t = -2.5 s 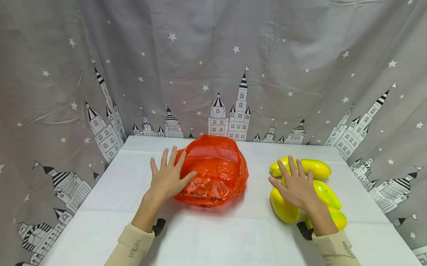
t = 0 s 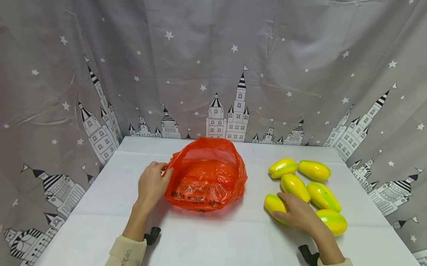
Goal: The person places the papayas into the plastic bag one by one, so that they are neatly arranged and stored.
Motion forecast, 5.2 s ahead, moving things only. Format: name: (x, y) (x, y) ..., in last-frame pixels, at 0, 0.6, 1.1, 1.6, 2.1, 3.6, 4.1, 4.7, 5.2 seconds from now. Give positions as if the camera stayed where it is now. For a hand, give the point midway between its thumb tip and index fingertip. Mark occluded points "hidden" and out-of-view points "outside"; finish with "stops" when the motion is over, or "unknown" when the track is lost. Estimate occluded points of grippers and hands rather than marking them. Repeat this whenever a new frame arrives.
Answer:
yellow-green papaya: (279, 209) (278, 198) (262, 180) (226, 171) (204, 159) (193, 161) stops
right hand: (266, 203) (264, 193) (251, 179) (216, 170) (195, 158) (183, 160) (187, 160) (187, 158) (188, 155)

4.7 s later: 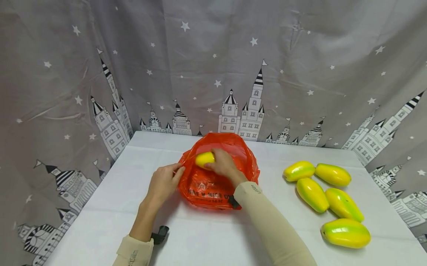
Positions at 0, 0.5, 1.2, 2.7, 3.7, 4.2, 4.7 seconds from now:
right hand: (199, 157) (201, 154) (206, 157) (261, 177) (292, 181) (296, 181) (298, 185)

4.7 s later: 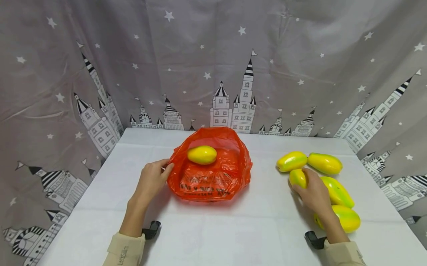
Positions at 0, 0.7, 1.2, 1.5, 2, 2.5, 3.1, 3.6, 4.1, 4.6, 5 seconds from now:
yellow-green papaya: (303, 183) (302, 184) (302, 184) (302, 184) (302, 185) (301, 183) (292, 177) (284, 174) (268, 173) (249, 169) (230, 164)

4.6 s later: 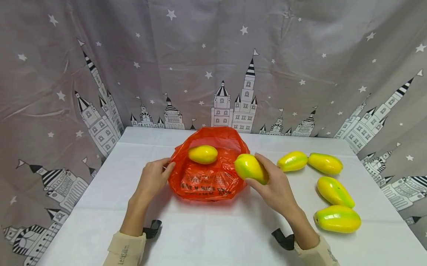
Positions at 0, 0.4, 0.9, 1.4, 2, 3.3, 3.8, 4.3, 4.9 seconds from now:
yellow-green papaya: (252, 169) (233, 164) (208, 154) (199, 154) (197, 157) (199, 163) (198, 163) (198, 168) (200, 167)
right hand: (242, 167) (221, 162) (197, 153) (188, 151) (187, 154) (190, 158) (189, 158) (189, 158) (197, 158)

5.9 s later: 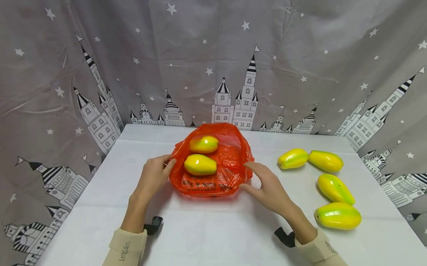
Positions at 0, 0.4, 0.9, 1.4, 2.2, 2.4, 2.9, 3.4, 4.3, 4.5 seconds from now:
yellow-green papaya: (338, 216) (338, 216) (338, 216) (338, 216) (337, 217) (337, 217) (336, 218) (336, 218) (329, 211) (323, 207)
right hand: (234, 175) (258, 184) (286, 195) (312, 202) (321, 209) (320, 210) (321, 215) (322, 215) (317, 205) (311, 200)

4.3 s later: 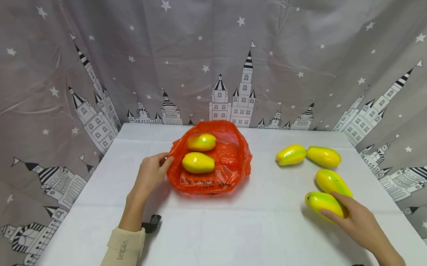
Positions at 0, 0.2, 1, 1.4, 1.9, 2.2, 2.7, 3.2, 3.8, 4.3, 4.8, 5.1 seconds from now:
yellow-green papaya: (327, 206) (321, 203) (282, 184) (264, 174) (230, 163) (211, 167) (199, 171) (196, 172) stops
right hand: (315, 201) (309, 196) (271, 179) (253, 171) (219, 160) (200, 165) (188, 168) (187, 170) (185, 171) (185, 171) (187, 167) (190, 165)

